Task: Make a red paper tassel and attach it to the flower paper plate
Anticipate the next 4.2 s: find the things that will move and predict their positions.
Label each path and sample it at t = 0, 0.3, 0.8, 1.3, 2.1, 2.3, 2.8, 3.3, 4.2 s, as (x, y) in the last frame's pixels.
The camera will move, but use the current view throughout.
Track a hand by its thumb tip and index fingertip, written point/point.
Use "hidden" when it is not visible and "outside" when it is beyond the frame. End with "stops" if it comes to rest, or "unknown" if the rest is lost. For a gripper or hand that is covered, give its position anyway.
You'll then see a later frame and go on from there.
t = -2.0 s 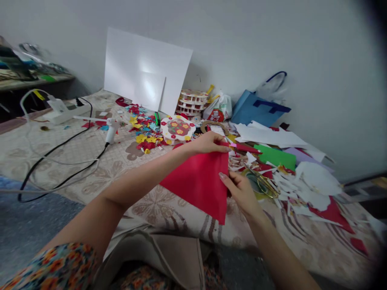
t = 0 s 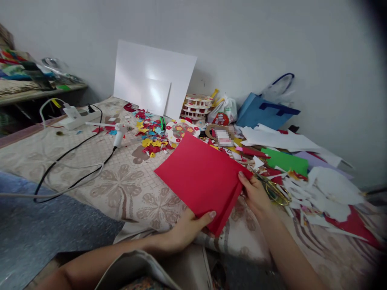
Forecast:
red paper sheet: (203, 179) (192, 164) (179, 190) (179, 190) (174, 187) (175, 187) (171, 186) (171, 186) (166, 187)
left hand: (218, 212)/(217, 211) (218, 220)/(220, 238) (211, 203)/(211, 205) (207, 199)/(214, 192) (203, 244)/(214, 226) (199, 242)/(213, 228) (188, 238)/(202, 227) (201, 222)/(207, 209) (200, 217)/(206, 198)
right hand: (238, 173)/(236, 174) (230, 161)/(229, 167) (220, 168)/(220, 166) (223, 167)/(221, 170) (212, 178)/(206, 171) (213, 177)/(206, 170) (215, 177)/(207, 171) (214, 177)/(206, 172) (211, 187)/(203, 178)

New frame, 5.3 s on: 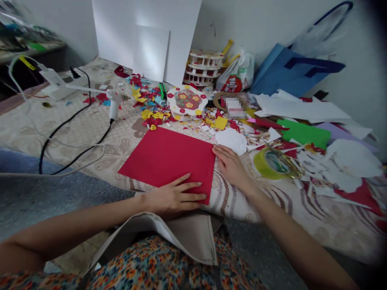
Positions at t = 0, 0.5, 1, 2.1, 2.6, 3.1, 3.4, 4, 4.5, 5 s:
left hand: (188, 208)/(202, 209) (195, 208)/(209, 204) (196, 209)/(209, 204) (196, 211)/(209, 203) (195, 212)/(209, 204) (196, 213)/(209, 204) (201, 208)/(213, 197) (196, 213)/(211, 205) (201, 199)/(213, 187) (163, 87)/(162, 90)
right hand: (219, 159)/(210, 149) (219, 165)/(212, 150) (210, 194)/(203, 175) (214, 153)/(208, 143) (211, 154)/(217, 141) (216, 141)/(218, 140) (216, 140)/(217, 140) (215, 140)/(217, 140) (216, 144)/(210, 140) (211, 147)/(204, 142)

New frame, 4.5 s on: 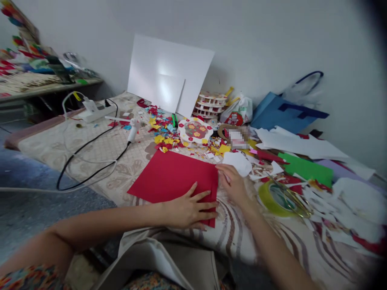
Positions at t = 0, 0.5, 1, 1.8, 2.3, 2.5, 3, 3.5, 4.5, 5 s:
green utility knife: (174, 121) (174, 121) (175, 123) (224, 156) (220, 162) (219, 162) (235, 170) (237, 195) (241, 257) (241, 258)
left hand: (206, 231)/(219, 219) (177, 119)/(175, 120) (178, 118)/(174, 116) (232, 154)/(227, 153) (227, 163)/(218, 161) (226, 160)/(217, 162) (218, 165)/(217, 166) (213, 214)/(217, 194) (213, 205)/(216, 190) (216, 210)/(216, 190)
right hand: (221, 173)/(215, 168) (216, 175)/(211, 170) (218, 173)/(213, 168) (228, 168)/(223, 158) (221, 169)/(217, 171) (220, 169)/(217, 172) (237, 178)/(233, 180) unknown

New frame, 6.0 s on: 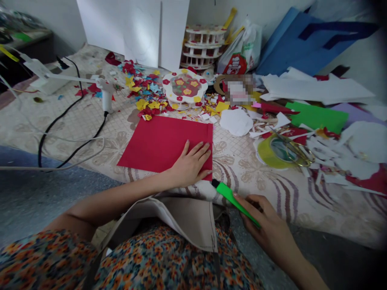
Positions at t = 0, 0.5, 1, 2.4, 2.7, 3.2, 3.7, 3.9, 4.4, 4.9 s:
green utility knife: (236, 202) (236, 195) (235, 188) (227, 153) (227, 148) (226, 139) (226, 141) (226, 140) (226, 134) (235, 125)
right hand: (245, 214)/(234, 195) (246, 207)/(234, 190) (245, 201)/(234, 184) (238, 168)/(230, 153) (236, 161)/(228, 147) (234, 149)/(226, 139) (235, 153)/(227, 141) (235, 153)/(227, 141) (234, 146)/(226, 134) (236, 135)/(234, 122)

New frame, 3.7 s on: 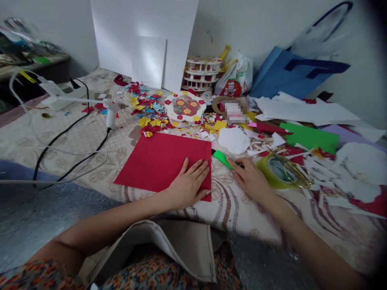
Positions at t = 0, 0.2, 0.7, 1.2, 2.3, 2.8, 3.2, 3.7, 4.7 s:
green utility knife: (225, 160) (225, 159) (224, 153) (233, 145) (239, 146) stops
narrow red paper strip: hidden hidden hidden hidden (213, 154) (217, 154) (205, 170) (222, 161) (215, 152)
right hand: (234, 172)/(225, 159) (234, 172)/(225, 159) (233, 164)/(224, 152) (234, 154)/(232, 141) (232, 142)/(226, 137) (230, 133)/(233, 138) (223, 138)/(225, 145) (236, 132)/(234, 133) (225, 139)/(225, 135)

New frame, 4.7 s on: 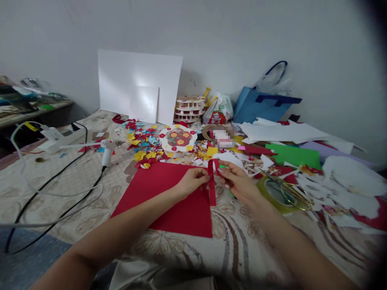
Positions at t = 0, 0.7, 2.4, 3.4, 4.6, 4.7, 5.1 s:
narrow red paper strip: (212, 182) (211, 192) (201, 177) (209, 179) (199, 163) stops
gold scissors: (294, 193) (294, 193) hidden (224, 174) (216, 194) stops
left hand: (215, 177)/(208, 180) (214, 171)/(213, 171) (207, 165)/(200, 170) (211, 176)/(207, 180) (198, 157)/(196, 161) stops
right hand: (219, 169)/(218, 163) (218, 171)/(219, 171) (257, 162)/(258, 162) (213, 181)/(217, 184) (214, 193)/(218, 206) stops

